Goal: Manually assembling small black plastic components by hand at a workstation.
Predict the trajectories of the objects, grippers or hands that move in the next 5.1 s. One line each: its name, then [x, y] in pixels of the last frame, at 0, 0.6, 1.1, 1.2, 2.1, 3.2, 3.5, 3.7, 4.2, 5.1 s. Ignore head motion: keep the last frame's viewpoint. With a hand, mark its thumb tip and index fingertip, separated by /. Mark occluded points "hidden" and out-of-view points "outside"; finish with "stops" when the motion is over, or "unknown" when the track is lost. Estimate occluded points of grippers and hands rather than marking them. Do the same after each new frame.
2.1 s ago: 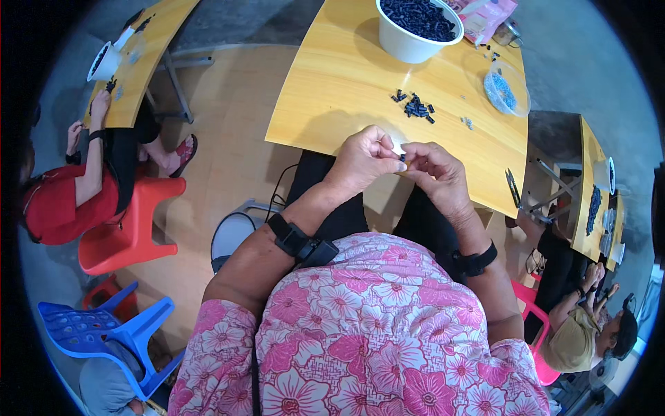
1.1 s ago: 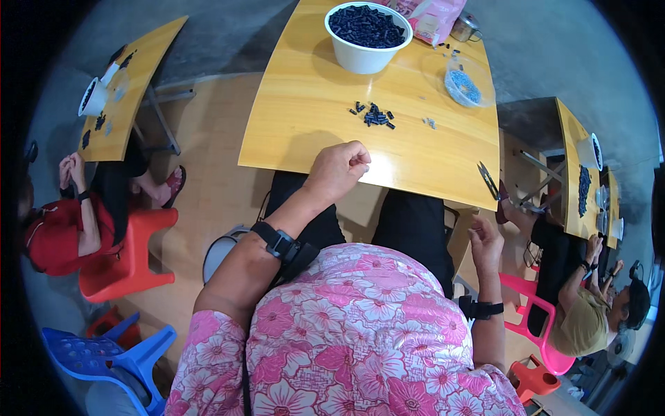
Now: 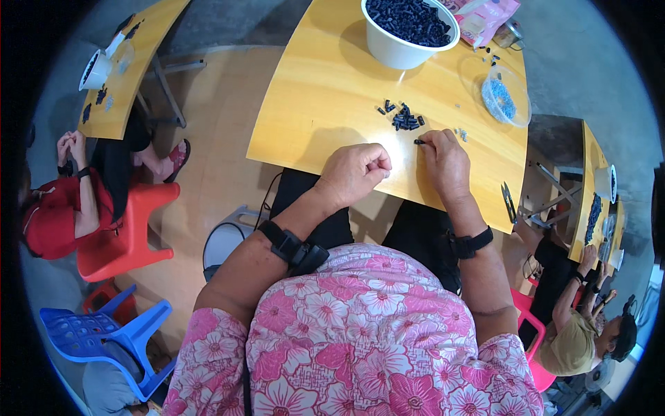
small black plastic cap: [420, 141] [411, 160] [410, 159] [412, 160] [401, 170] stops
tiny light blue insert: [457, 105] [457, 105] [457, 105] [457, 105] [457, 105] hidden hidden hidden [418, 157] [409, 162]
left hand: [383, 173]/[382, 168] [407, 165]/[403, 156] [404, 164]/[401, 158] [404, 166]/[400, 159] [397, 178]/[394, 173] [398, 173]/[394, 166] [400, 174]/[394, 168] [400, 174]/[395, 168] [402, 169]/[400, 165] [402, 169]/[397, 166]
right hand: [425, 145]/[425, 142] [414, 165]/[417, 158] [409, 168]/[413, 162] [409, 168]/[411, 157] [463, 112]/[460, 107] [461, 100]/[460, 102] [459, 102]/[458, 102] [467, 101]/[465, 96] [421, 159]/[417, 154] [412, 161]/[407, 159]

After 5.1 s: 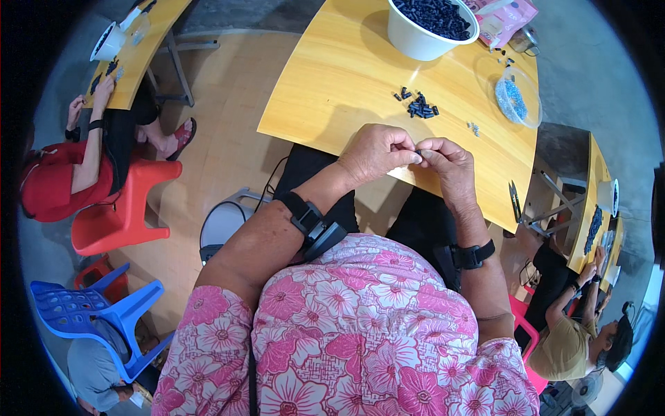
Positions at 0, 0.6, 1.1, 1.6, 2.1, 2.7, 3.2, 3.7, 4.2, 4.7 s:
small black plastic cap: hidden hidden hidden hidden hidden [425, 121] [436, 151] [418, 147] stops
right hand: [423, 151]/[418, 148] [422, 158]/[418, 142] [423, 156]/[419, 149] [425, 154]/[423, 146] [419, 118]/[419, 110] [429, 128]/[429, 120] [433, 155]/[435, 150] [425, 153]/[423, 146] stops

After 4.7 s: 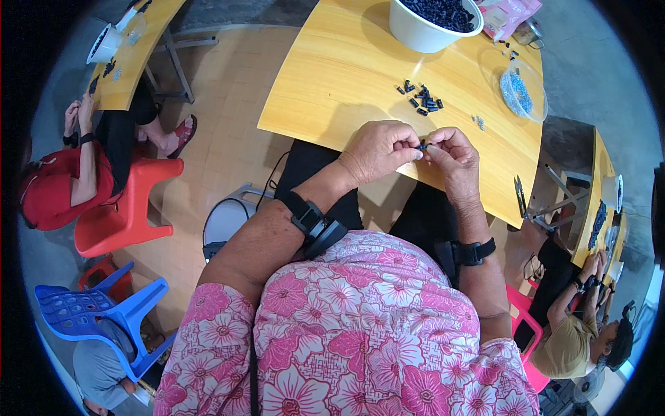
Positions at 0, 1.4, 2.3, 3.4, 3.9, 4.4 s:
right hand: [429, 147]/[432, 141] [426, 147]/[422, 135] [424, 147]/[423, 130] [426, 143]/[423, 130] [426, 144]/[422, 138] [421, 159]/[421, 154]

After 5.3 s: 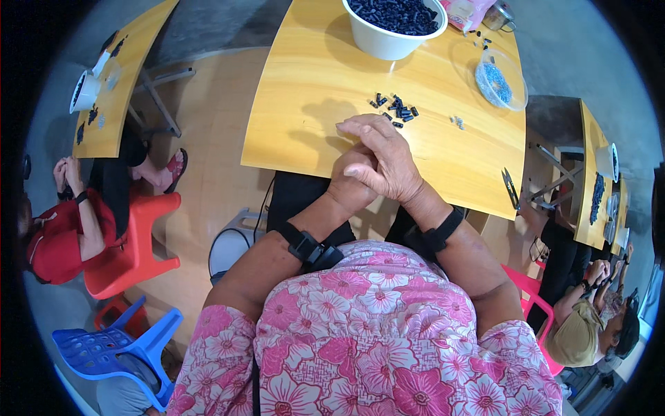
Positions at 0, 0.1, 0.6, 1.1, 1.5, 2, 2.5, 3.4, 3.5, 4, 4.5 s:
small black plastic cap: hidden hidden hidden [401, 164] [408, 177] [471, 230] hidden hidden hidden hidden hidden
small black plastic cap: [398, 125] [398, 125] [398, 125] [398, 125] [398, 125] [398, 125] [398, 125] [400, 129] [399, 130] [389, 134] [386, 137]
left hand: [398, 165]/[395, 151] [399, 167]/[395, 154] [393, 174]/[390, 162] [394, 170]/[390, 163] [405, 184]/[399, 186] [385, 167]/[386, 163] [378, 153]/[377, 152] [381, 151]/[381, 148] [382, 148]/[381, 143] [387, 142]/[383, 138] [383, 142]/[381, 137]
right hand: [344, 174]/[346, 128] [344, 176]/[346, 128] [339, 184]/[343, 132] [413, 114]/[396, 104] [409, 192]/[405, 172] [465, 234]/[470, 219] [472, 197]/[474, 190] [405, 131]/[406, 124] [404, 132]/[405, 125] [395, 140]/[398, 131] [393, 144]/[394, 137]

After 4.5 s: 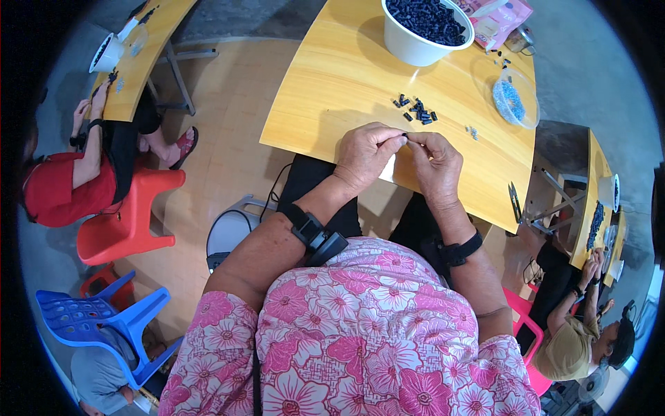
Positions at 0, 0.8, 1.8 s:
right hand: [410, 144]/[411, 138] [451, 150]/[454, 146] [467, 134]/[467, 135]

